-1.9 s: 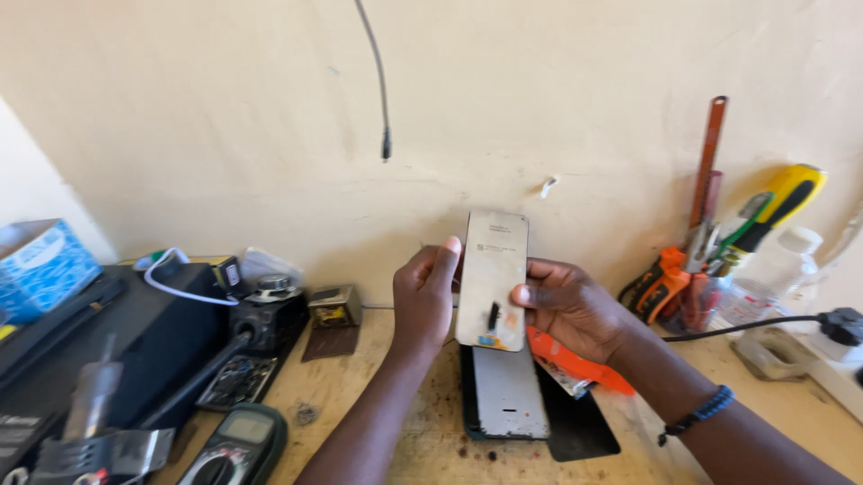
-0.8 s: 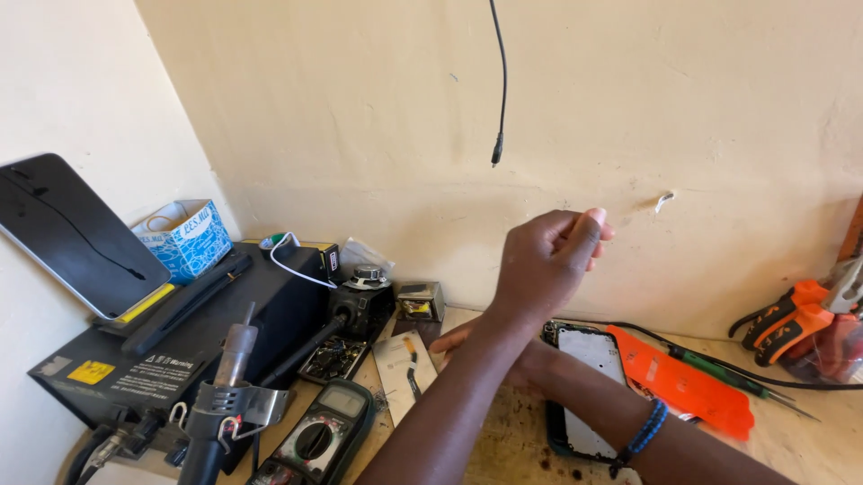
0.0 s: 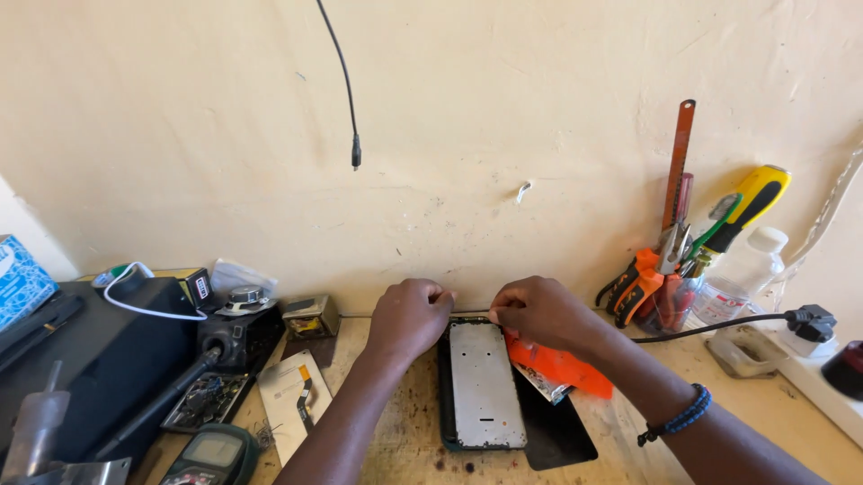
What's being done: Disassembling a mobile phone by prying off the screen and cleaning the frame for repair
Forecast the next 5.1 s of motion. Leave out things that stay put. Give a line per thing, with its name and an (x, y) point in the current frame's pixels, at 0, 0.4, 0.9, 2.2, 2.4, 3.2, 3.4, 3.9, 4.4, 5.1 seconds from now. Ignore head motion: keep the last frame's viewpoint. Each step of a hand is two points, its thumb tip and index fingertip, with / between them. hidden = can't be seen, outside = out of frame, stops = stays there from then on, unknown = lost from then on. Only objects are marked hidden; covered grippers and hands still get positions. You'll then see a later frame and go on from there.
phone body with gray metal frame: (484, 381) (480, 374) (475, 329) (447, 311) (451, 314) (410, 290) (433, 288) (537, 318) (557, 327) (316, 281)
left hand: (450, 295)/(446, 322) (446, 275)/(447, 317) (455, 244)/(502, 264) (395, 234)/(472, 250) (407, 233)/(476, 256) (356, 216)/(427, 225) (378, 225)/(451, 229) (492, 253)/(567, 271) (509, 257)/(586, 273) (255, 230)/(327, 222)
right hand: (500, 315)/(489, 318) (499, 308)/(489, 305) (512, 266)/(503, 256) (543, 267)/(533, 263) (547, 269)/(551, 278) (549, 315)/(543, 317) (548, 280)/(544, 282) (368, 279)/(368, 288) (370, 310)/(350, 261) (400, 341)/(397, 349)

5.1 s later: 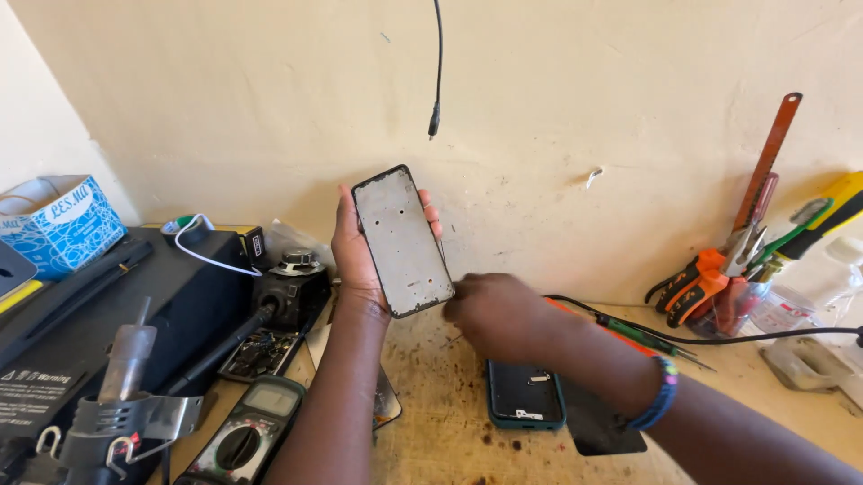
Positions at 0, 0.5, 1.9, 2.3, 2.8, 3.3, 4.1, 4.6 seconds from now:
phone body with gray metal frame: (402, 241) (396, 240) (529, 309) (530, 320) (530, 324) (532, 326) (536, 328) (547, 331)
left hand: (346, 186)/(412, 186) (336, 183)/(404, 181) (488, 238)/(529, 229) (500, 244)/(552, 243) (501, 249)/(551, 244) (505, 250)/(553, 245) (511, 245)/(562, 245) (513, 240)/(569, 268)
right hand: (468, 312)/(462, 319) (448, 336)/(437, 340) (548, 251)/(543, 242) (544, 269)/(534, 257) (540, 270)/(529, 258) (541, 270)/(531, 260) (550, 266)/(537, 259) (562, 248)/(550, 246)

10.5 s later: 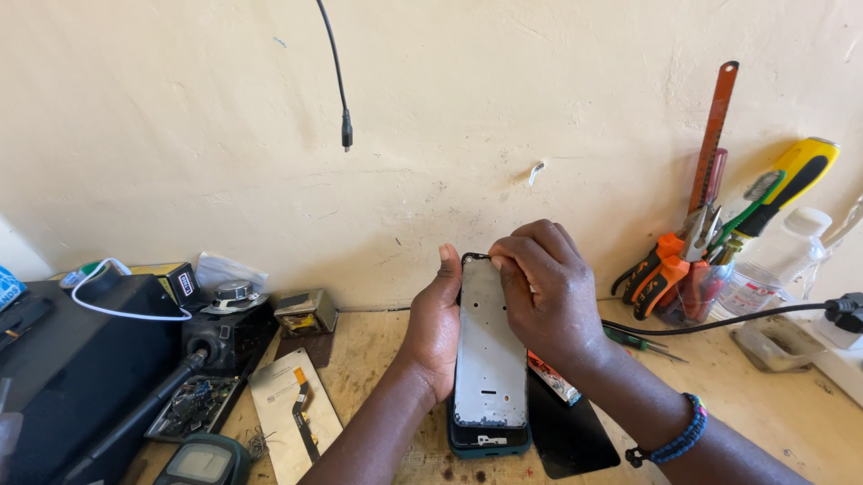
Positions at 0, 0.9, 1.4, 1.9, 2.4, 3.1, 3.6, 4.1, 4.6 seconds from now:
small thin metal blade: (487, 257) hidden hidden (487, 255) (485, 256) (482, 257) (493, 247) (502, 237) (512, 228)
left hand: (444, 245)/(505, 267) (449, 248)/(505, 278) (450, 247)/(508, 276) (447, 247)/(511, 270) (452, 247)/(512, 276) (447, 245)/(507, 274) (477, 259)/(512, 282) (475, 258)/(509, 282) (461, 249)/(512, 252)
right hand: (504, 249)/(494, 255) (501, 254)/(491, 256) (502, 253)/(492, 257) (503, 250)/(495, 250) (499, 255)/(488, 255) (488, 258)/(483, 248) (486, 256)/(488, 267) (495, 265)/(491, 278) (512, 252)/(506, 237)

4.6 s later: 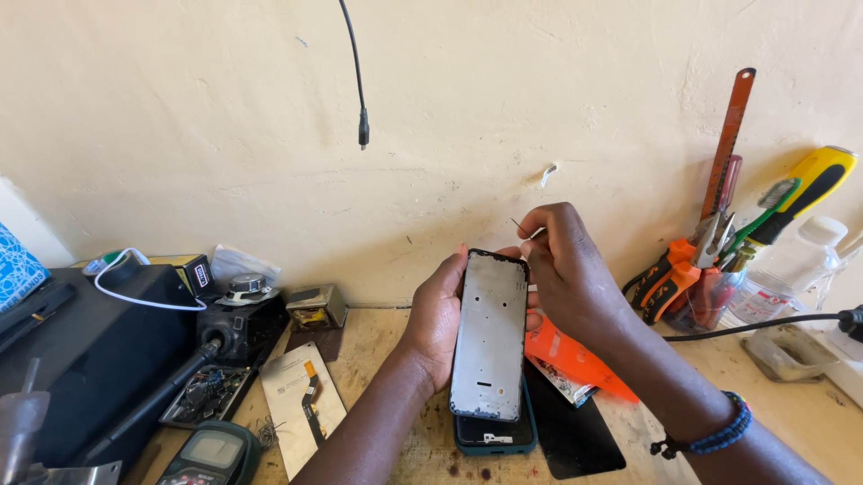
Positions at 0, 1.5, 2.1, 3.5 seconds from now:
left hand: (472, 249)/(523, 253) (470, 238)/(500, 248) (466, 240)/(495, 247) (467, 240)/(504, 242)
right hand: (523, 253)/(518, 237) (510, 274)/(486, 258) stops

